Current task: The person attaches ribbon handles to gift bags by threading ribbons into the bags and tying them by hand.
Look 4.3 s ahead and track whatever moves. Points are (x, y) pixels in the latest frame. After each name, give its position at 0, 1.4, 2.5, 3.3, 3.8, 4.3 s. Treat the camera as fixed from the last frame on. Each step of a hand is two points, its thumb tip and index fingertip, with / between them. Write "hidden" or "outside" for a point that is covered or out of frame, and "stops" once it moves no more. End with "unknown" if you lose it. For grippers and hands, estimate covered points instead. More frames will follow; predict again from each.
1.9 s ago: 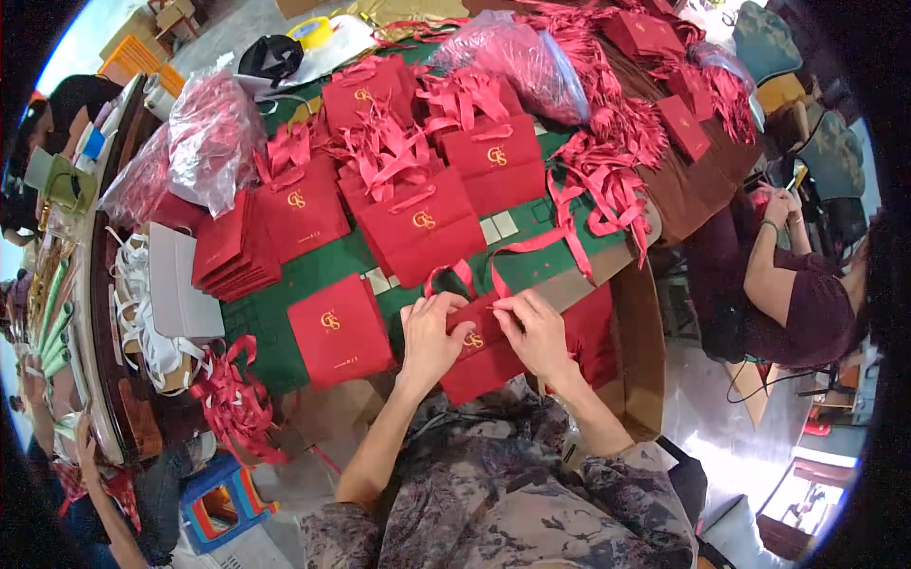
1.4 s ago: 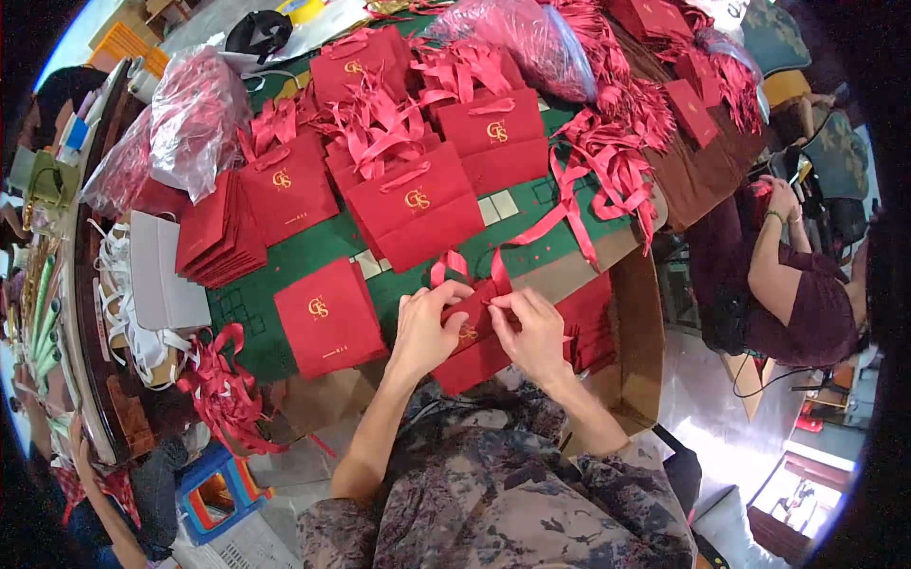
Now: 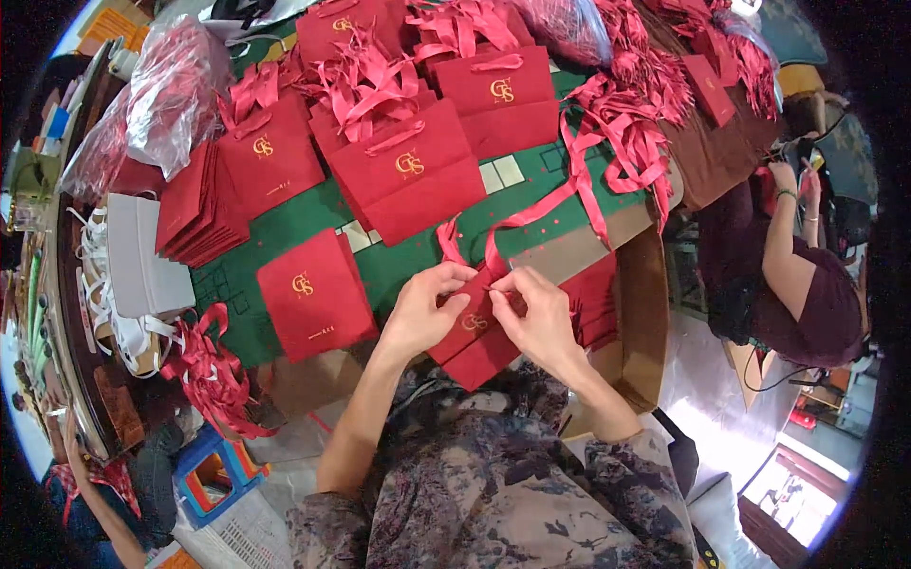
red paper gift bag with gold logo: (477, 333) (478, 338) (472, 320) (464, 316) (461, 316) (448, 309)
red satin ribbon: (518, 220) (518, 221) (519, 288) (512, 293) (511, 260) (539, 237)
left hand: (462, 298)/(470, 274) (465, 297)/(473, 276) (487, 290)/(492, 283) (482, 286)/(487, 282) (456, 268)/(455, 261) (492, 295)/(497, 282)
right hand: (496, 295)/(503, 290) (491, 298)/(498, 287) (509, 271)/(518, 263) (497, 272)/(498, 269) (538, 203)/(537, 197) (560, 271)/(566, 254)

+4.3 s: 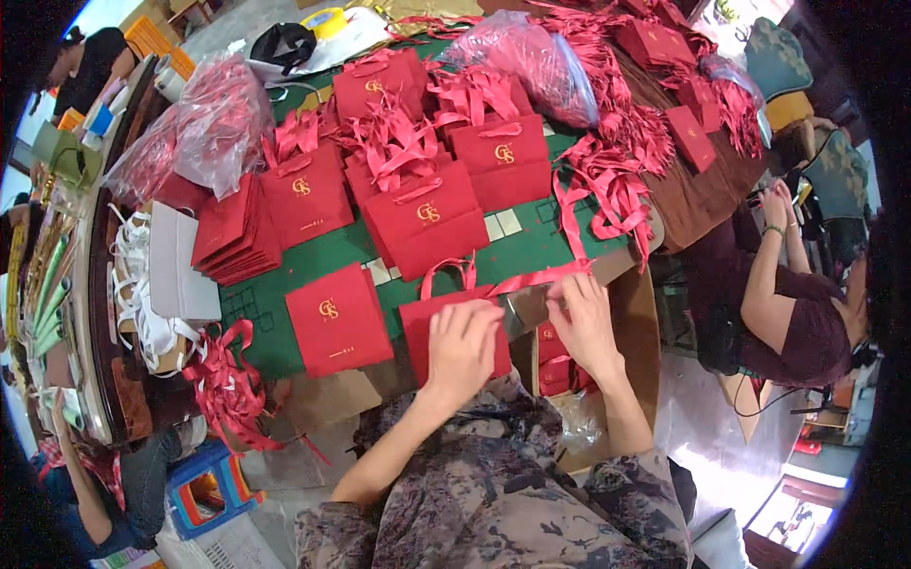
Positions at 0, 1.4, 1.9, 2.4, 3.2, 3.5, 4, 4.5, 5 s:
red paper gift bag with gold logo: (454, 337) (452, 333) (452, 333) (451, 338) (462, 346) (464, 347) (470, 347) (472, 350) (481, 348)
red satin ribbon: (534, 279) (502, 339) (511, 330) (516, 306) (522, 300) (523, 299) (521, 297) (524, 299) (529, 308)
left hand: (492, 326)/(497, 315) (475, 392)/(473, 391) (456, 380)/(451, 377) (421, 328)/(413, 306) (428, 323)/(430, 320) (429, 320)/(430, 316) (433, 324)/(435, 319) (440, 326)/(441, 322) (454, 336)/(452, 321)
right hand: (552, 309)/(557, 293) (471, 408)/(477, 384) (462, 394)/(463, 374) (468, 350)/(470, 340) (459, 332)/(465, 327) (457, 336)/(463, 329) (461, 340)/(463, 332) (459, 338)/(463, 327) (470, 339)/(473, 331)

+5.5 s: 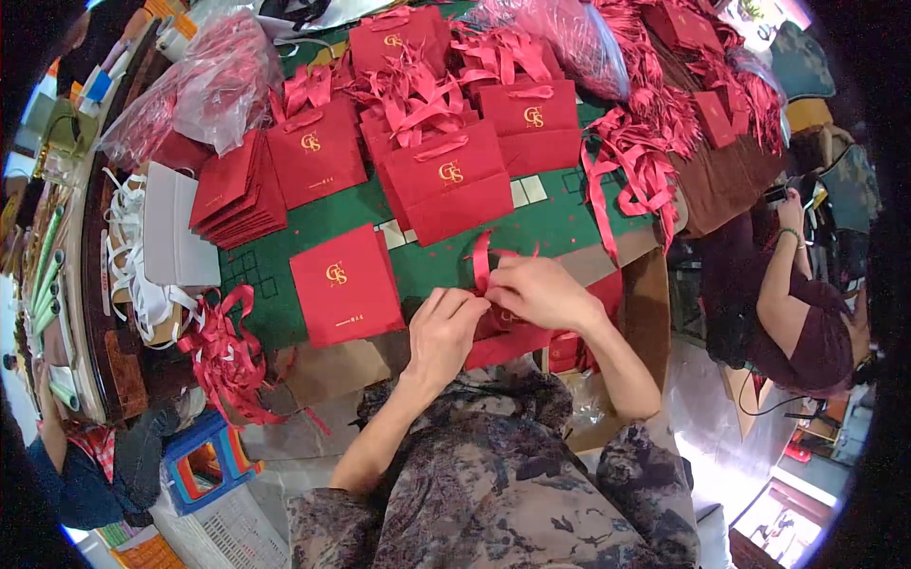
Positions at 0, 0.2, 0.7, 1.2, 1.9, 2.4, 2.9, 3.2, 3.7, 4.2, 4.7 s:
red paper gift bag with gold logo: (501, 326) (500, 325) (507, 323) (506, 327) (504, 323) (513, 300) (508, 319) (504, 294) (461, 204) (458, 195) (458, 195)
red satin ribbon: (527, 316) (532, 326) (525, 318) (524, 321) (527, 330) (536, 289) (528, 248) (517, 221) (449, 171) (451, 158) (451, 158)
red satin ribbon: hidden hidden (605, 198) (605, 198) (605, 198) (605, 198) (605, 198) (605, 198) (605, 198) (603, 207) (574, 228)
left hand: (476, 313)/(481, 304) (476, 308)/(482, 301) (475, 291)/(474, 272) (486, 271)/(476, 259) (499, 272)/(494, 267) (500, 299)/(477, 261) (498, 327)/(488, 287) (491, 299)/(480, 266) (447, 237)/(398, 205) (442, 251)/(390, 219) (516, 307)/(524, 279)
right hand: (494, 296)/(497, 292) (490, 292)/(491, 287) (537, 238)/(538, 240) (522, 249)/(530, 248) (512, 264)/(507, 260) (538, 230)/(532, 230) (544, 194)/(543, 196) (561, 219)/(559, 208) (494, 178)/(503, 159) (597, 245)/(609, 236) (542, 290)/(539, 281)

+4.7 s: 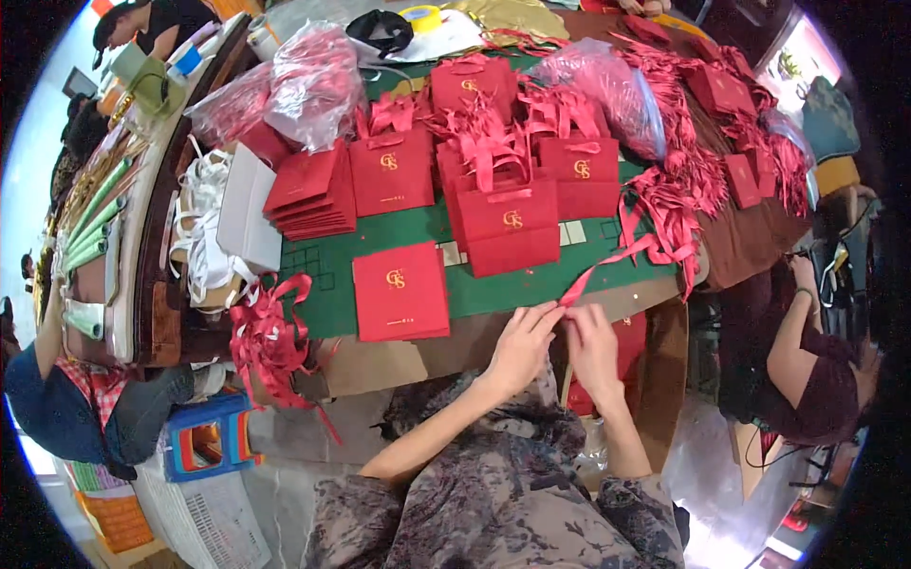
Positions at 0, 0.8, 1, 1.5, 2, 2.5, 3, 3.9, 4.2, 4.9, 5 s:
red paper gift bag with gold logo: (400, 292) (400, 292) (400, 294) (473, 330) (480, 348) (498, 352) (517, 354) stops
red satin ribbon: (605, 263) (593, 285) (590, 283) (591, 283) (587, 261) (560, 254) (569, 266) (576, 267) (575, 266) (582, 262) (578, 275)
left hand: (547, 334)/(557, 309) (443, 296)/(430, 271) (406, 276)/(385, 248) (483, 310)/(466, 286) (492, 336)/(467, 299) (515, 344)/(502, 308) (517, 334)/(517, 320) (517, 338)/(521, 326) (525, 340)/(530, 331) (528, 334)/(529, 329) (523, 330)/(522, 322)
right hand: (571, 322)/(569, 313) (533, 330)/(539, 326) (529, 332)/(535, 327) (548, 328)/(551, 322) (532, 288)/(530, 279) (548, 328)/(549, 316) (534, 336)/(541, 330) (531, 340)/(538, 333) (549, 327)/(551, 321) (544, 292)/(548, 294) (562, 284)/(560, 284)

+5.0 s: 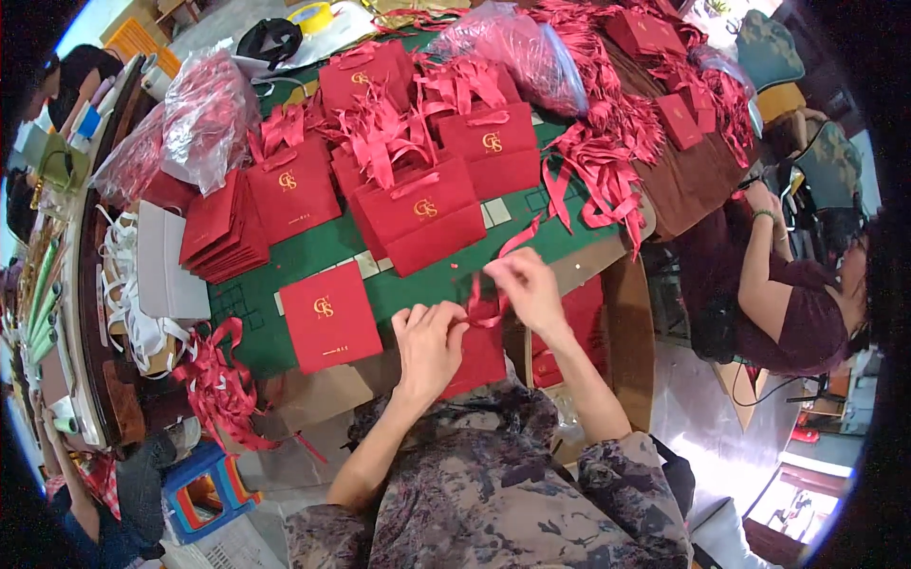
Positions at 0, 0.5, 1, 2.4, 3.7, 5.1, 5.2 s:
red paper gift bag with gold logo: (463, 353) (450, 340) (440, 333) (442, 337) (473, 346) (485, 338) (484, 339)
red satin ribbon: (504, 263) (492, 317) (482, 322) (495, 301) (518, 323) (530, 326) (503, 331)
left hand: (463, 326)/(459, 319) (442, 304)/(433, 294) (513, 368)/(514, 341) (416, 327)/(402, 306) (430, 333)/(428, 327) (456, 342)/(455, 330) (461, 345)/(457, 332)
right hand: (494, 270)/(493, 268) (519, 332)/(528, 323) (519, 372)/(528, 358) (475, 343)/(474, 331) (464, 347)/(468, 338) (476, 348)/(479, 335) (487, 335)/(490, 325)

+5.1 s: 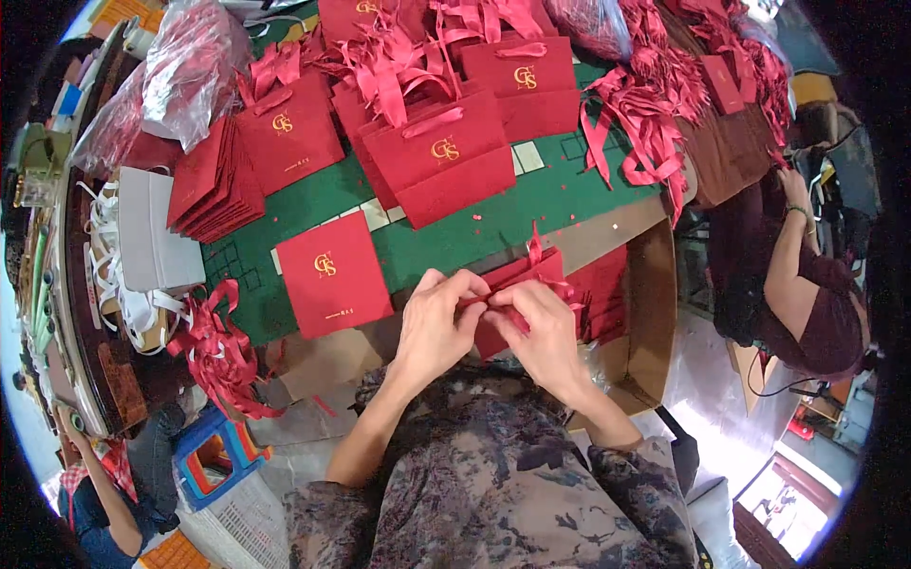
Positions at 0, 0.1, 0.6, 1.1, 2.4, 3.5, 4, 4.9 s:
red paper gift bag with gold logo: (510, 303) (508, 303) (506, 312) (501, 319) (495, 298) (505, 301) (519, 276) (471, 301)
red satin ribbon: (561, 292) (531, 296) (522, 312) (521, 328) (509, 304) (525, 307) (540, 239) (466, 232)
left hand: (477, 305)/(476, 291) (482, 308)/(478, 293) (494, 314)/(492, 305) (495, 300)/(495, 293) (480, 230)/(464, 225) (509, 239)/(507, 232) (497, 301)/(482, 260) (528, 358)/(517, 301)
right hand: (498, 313)/(503, 299) (513, 301)/(517, 290) (508, 294)/(509, 289) (501, 277)/(500, 276) (548, 221)/(562, 223) (524, 225)/(520, 219) (572, 181)/(566, 179) (497, 265)/(487, 244)

